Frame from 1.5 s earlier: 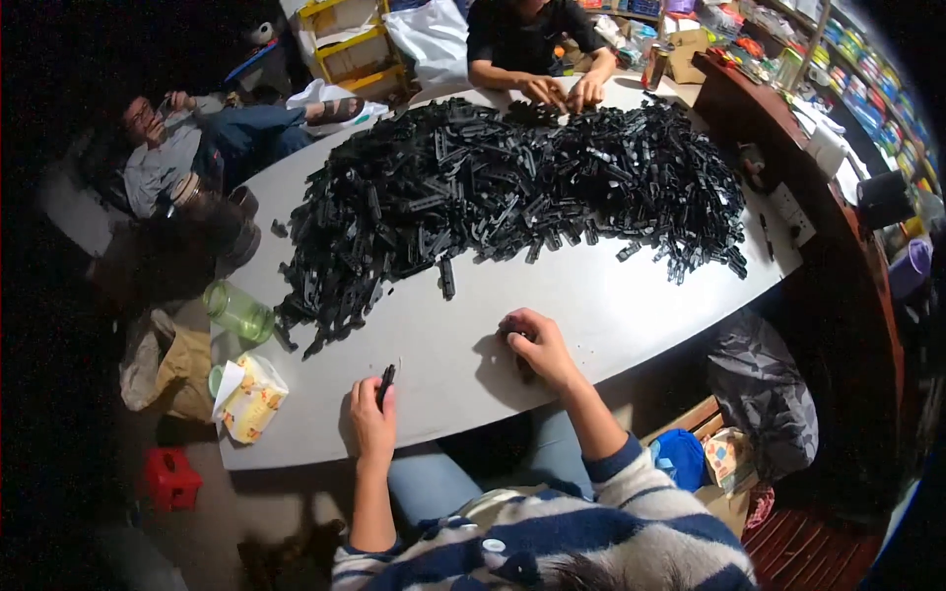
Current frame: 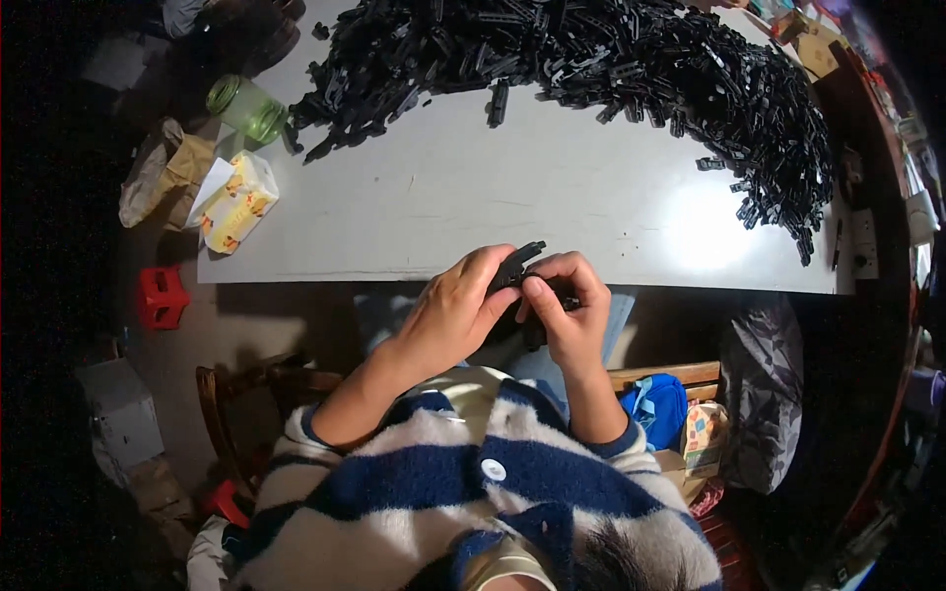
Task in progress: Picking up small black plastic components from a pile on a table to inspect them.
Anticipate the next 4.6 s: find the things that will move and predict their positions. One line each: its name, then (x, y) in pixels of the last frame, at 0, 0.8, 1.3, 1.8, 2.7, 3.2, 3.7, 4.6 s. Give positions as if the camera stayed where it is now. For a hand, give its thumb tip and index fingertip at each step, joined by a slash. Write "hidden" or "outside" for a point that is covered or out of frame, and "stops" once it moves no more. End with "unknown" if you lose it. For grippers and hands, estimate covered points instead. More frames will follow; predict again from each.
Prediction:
long black plastic piece: (516, 263) (386, 309) (384, 320) hidden hidden hidden hidden hidden
handful of black plastic clips: (537, 319) (428, 347) (423, 347) hidden hidden hidden hidden hidden
bunch of long black plastic pieces: hidden hidden hidden hidden (394, 98) (427, 129) (434, 172) (410, 165)
bunch of short black plastic pieces: hidden hidden hidden hidden (604, 98) (586, 116) (533, 160) (520, 165)
left hand: (510, 292)/(507, 250) (422, 328)/(416, 290) (422, 337)/(410, 298) (451, 327)/(453, 294) (414, 117)/(392, 74) (442, 152)/(428, 101) (447, 196)/(433, 142) (394, 220)/(387, 198)
right hand: (527, 281)/(534, 281) (420, 303)/(415, 285) (415, 306)/(414, 287) (473, 305)/(476, 296) (596, 117)/(608, 86) (555, 127)/(567, 91) (501, 176)/(512, 132) (606, 201)/(606, 187)

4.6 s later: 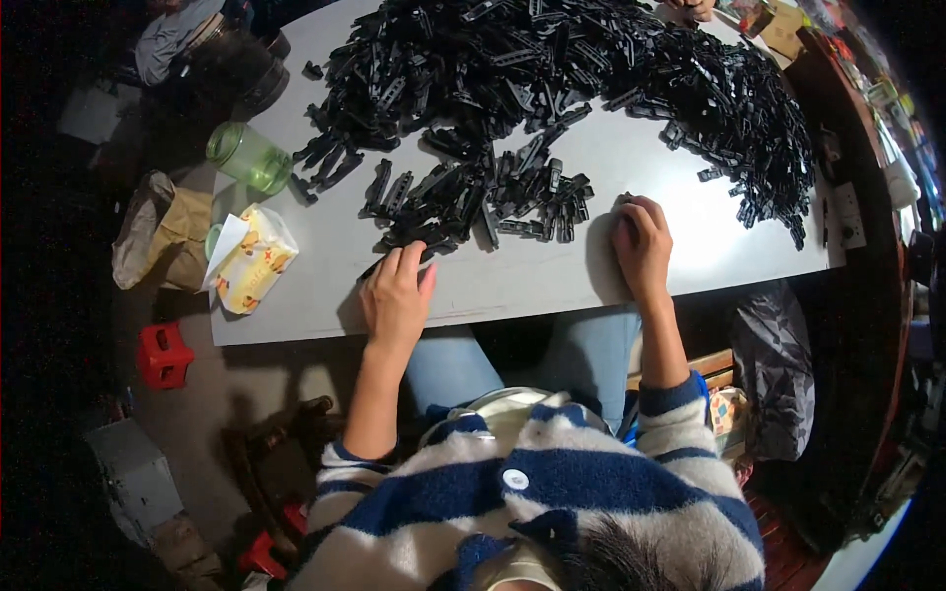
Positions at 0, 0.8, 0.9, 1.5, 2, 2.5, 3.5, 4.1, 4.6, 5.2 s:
long black plastic piece: (420, 259) (435, 288) (457, 289) (527, 315) (546, 347) (544, 349) hidden hidden hidden hidden
short black plastic piece: (627, 204) (606, 267) (572, 291) (543, 329) (550, 355) (548, 358) hidden hidden hidden hidden
long black plastic piece: hidden hidden hidden hidden hidden hidden (436, 227) (504, 278) (536, 305) (543, 353)
short black plastic piece: hidden hidden hidden hidden hidden hidden (583, 218) (531, 323) (543, 326) (549, 360)
left hand: (427, 263)/(419, 242) (423, 295)/(422, 283) (439, 295)/(446, 285) (533, 342)/(518, 296) (547, 372)/(538, 334) (548, 376)/(536, 341) (458, 251)/(450, 228) (477, 290)/(482, 280) (531, 342)/(517, 296) (549, 374)/(534, 339)
right hand: (625, 222)/(624, 210) (630, 269)/(624, 258) (598, 285)/(591, 273) (554, 338)/(548, 323) (570, 347)/(546, 327) (575, 344)/(538, 331) (575, 243)/(583, 229) (553, 310)/(549, 305) (544, 332)/(559, 314) (571, 346)/(547, 339)

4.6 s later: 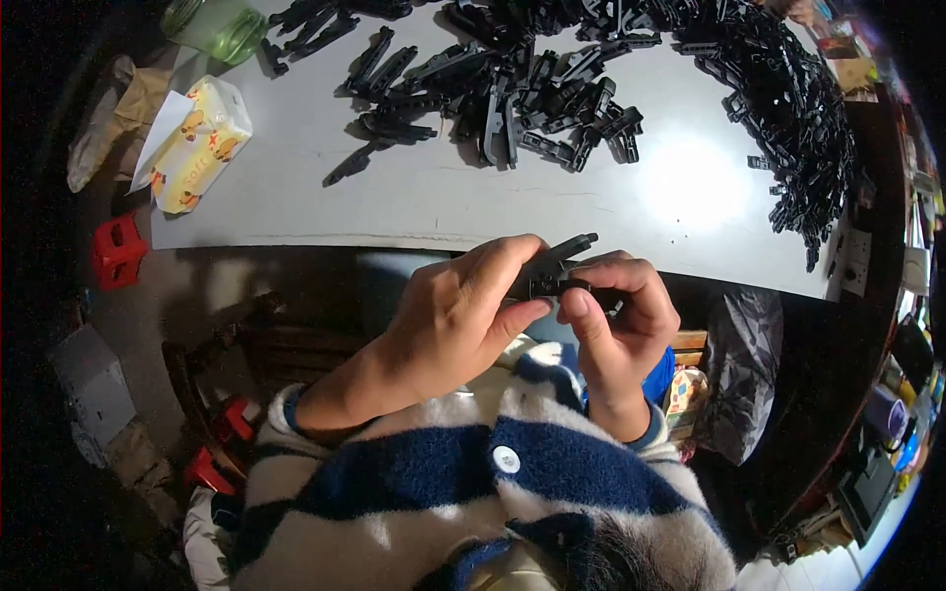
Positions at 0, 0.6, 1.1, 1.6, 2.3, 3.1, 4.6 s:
long black plastic piece: (556, 257) (556, 327) (593, 270) hidden hidden hidden hidden
short black plastic piece: (559, 287) (562, 337) hidden hidden hidden hidden hidden
long black plastic piece: (356, 160) (356, 160) (356, 160) (355, 163) (487, 206) (527, 246) (526, 312)
short black plastic piece: (547, 146) (547, 146) (547, 146) (545, 139) (516, 252) (531, 275) (558, 310)
left hand: (536, 301)/(535, 240) (555, 353)/(547, 305) (494, 295)/(496, 251) (365, 169)/(353, 147) (484, 229)/(474, 187) (515, 283)/(513, 220) (533, 323)/(538, 274)
right hand: (559, 296)/(581, 274) (598, 331)/(564, 308) (636, 232)/(606, 234) (562, 159)/(565, 137) (525, 265)/(519, 239) (547, 268)/(570, 255) (550, 310)/(555, 267)

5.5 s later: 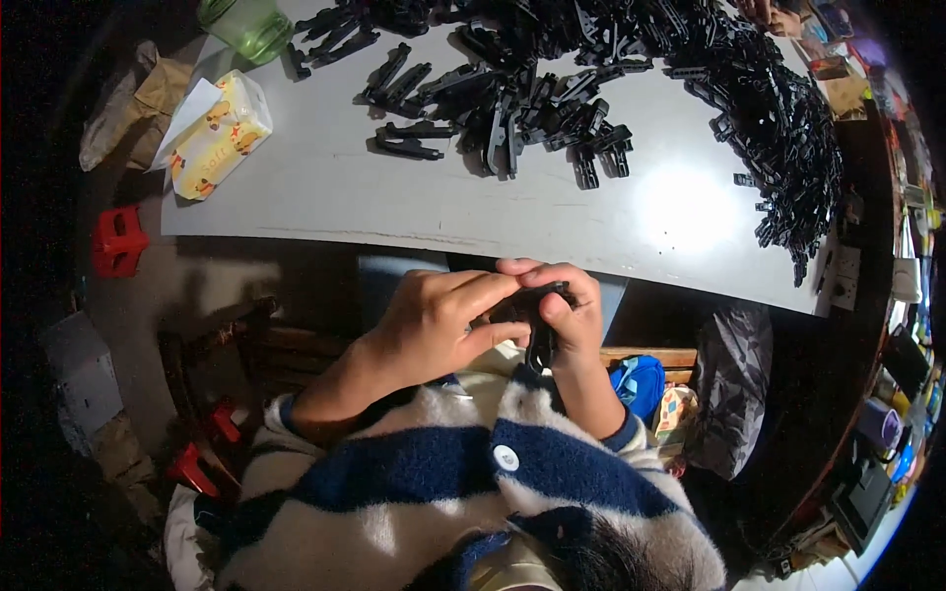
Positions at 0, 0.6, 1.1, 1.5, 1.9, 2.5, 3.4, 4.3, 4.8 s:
long black plastic piece: (405, 148) (411, 173) (478, 202) (525, 216) (502, 213) (509, 204) (508, 206) (507, 201) (564, 220)
short black plastic piece: (585, 168) (587, 166) (512, 241) (532, 239) hidden hidden hidden hidden hidden
left hand: (514, 327)/(513, 284) (409, 186)/(403, 157) (462, 205)/(464, 196) (516, 260)/(515, 201) (480, 234)/(486, 197) (492, 222)/(494, 188) (491, 223)/(497, 187) (485, 218)/(491, 187) (538, 246)/(550, 203)
right hand: (545, 305)/(519, 281) (592, 178)/(597, 162) (536, 247)/(541, 233) (536, 242)/(543, 238) (504, 220)/(509, 225) (507, 210)/(511, 211) (511, 213)/(515, 208) (510, 214)/(516, 212) (576, 235)/(556, 182)

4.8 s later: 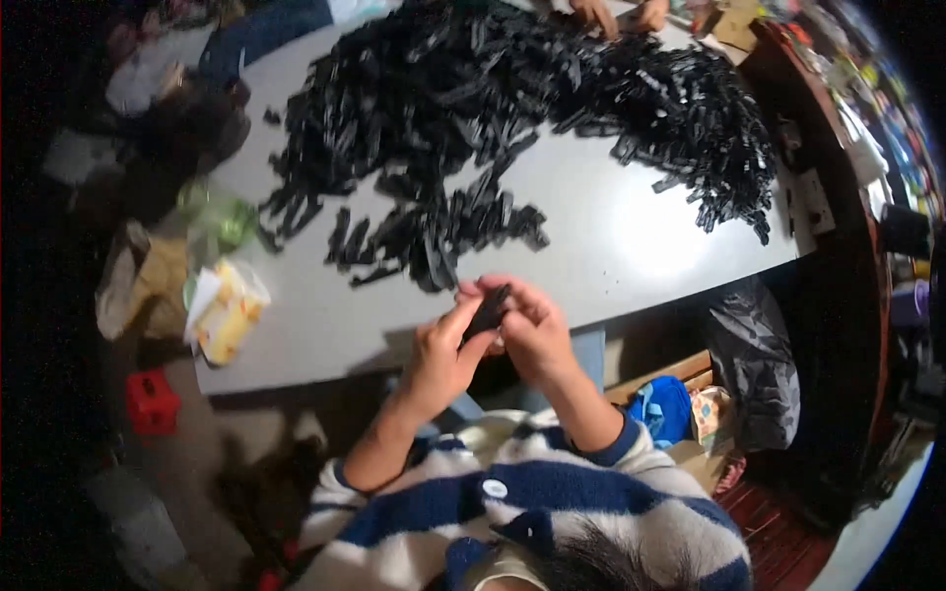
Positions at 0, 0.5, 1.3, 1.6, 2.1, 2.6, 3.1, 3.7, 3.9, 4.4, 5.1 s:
long black plastic piece: (486, 312) (510, 334) hidden hidden hidden hidden hidden hidden hidden hidden hidden
long black plastic piece: hidden hidden (419, 269) (413, 281) (482, 288) (493, 298) (508, 330) (526, 345) hidden hidden hidden
short black plastic piece: hidden hidden (549, 236) (545, 228) (498, 300) (509, 309) hidden hidden hidden hidden hidden
long black plastic piece: hidden hidden hidden hidden hidden (437, 275) (437, 275) (437, 275) (437, 275) (437, 272) (438, 310)
short black plastic piece: hidden hidden hidden hidden hidden hidden hidden hidden hidden (532, 241) (501, 314)
left hand: (489, 334)/(486, 299) (514, 352)/(506, 319) (430, 269)/(422, 269) (410, 271)/(410, 269) (459, 293)/(474, 286) (492, 321)/(482, 286) (514, 351)/(505, 319) (518, 373)/(507, 334) (497, 365)/(487, 341) (454, 298)/(441, 279) (462, 318)/(450, 296)
right hand: (505, 317)/(484, 282) (533, 321)/(513, 308) (547, 240)/(553, 230) (561, 232)/(563, 234) (509, 290)/(512, 290) (508, 305)/(518, 292) (528, 320)/(509, 308) (545, 339)/(519, 333) (520, 349)/(504, 347) (536, 253)/(533, 239) (526, 306)/(519, 300)

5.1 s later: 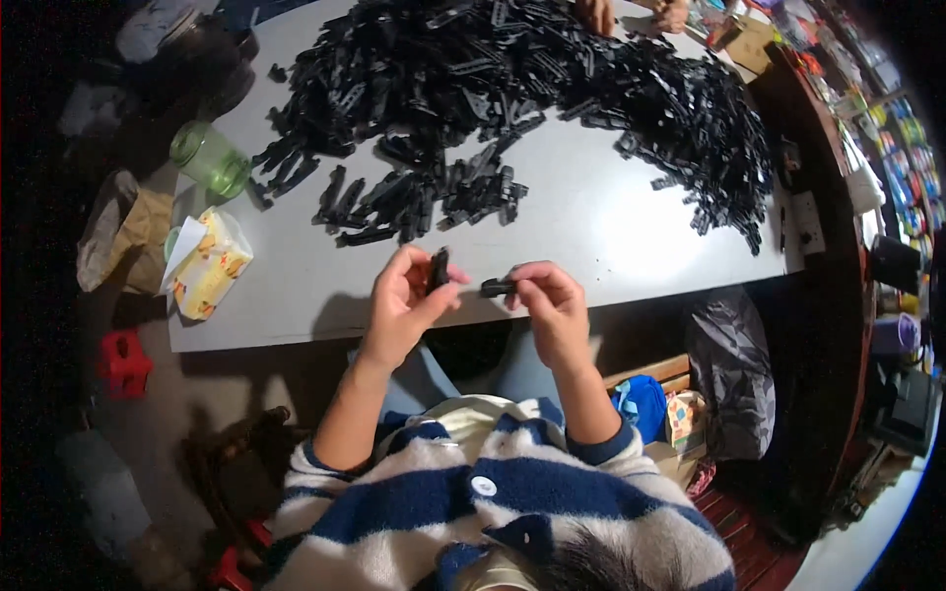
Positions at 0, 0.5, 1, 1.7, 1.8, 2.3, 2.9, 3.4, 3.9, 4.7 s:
long black plastic piece: (438, 270) (489, 283) (490, 288) (502, 308) (499, 304) hidden hidden hidden hidden hidden
long black plastic piece: (367, 236) (367, 236) (367, 236) (367, 236) (367, 236) (369, 234) (393, 254) (468, 283) (473, 287) (481, 310)
short black plastic piece: hidden hidden hidden hidden hidden (538, 200) (525, 254) (487, 294) (509, 296) (506, 306)
left hand: (458, 284)/(448, 260) (490, 304)/(480, 269) (493, 310)/(488, 276) (509, 327)/(500, 294) (504, 325)/(497, 289) (388, 258)/(380, 232) (392, 258)/(385, 246) (477, 295)/(474, 273) (485, 312)/(484, 280) (495, 323)/(490, 292)
right hand: (525, 281)/(519, 275) (507, 295)/(504, 284) (506, 305)/(514, 288) (532, 301)/(512, 285) (531, 292)/(513, 278) (530, 202)/(542, 197) (520, 270)/(517, 247) (496, 276)/(472, 274) (497, 290)/(507, 243) (514, 290)/(498, 278)

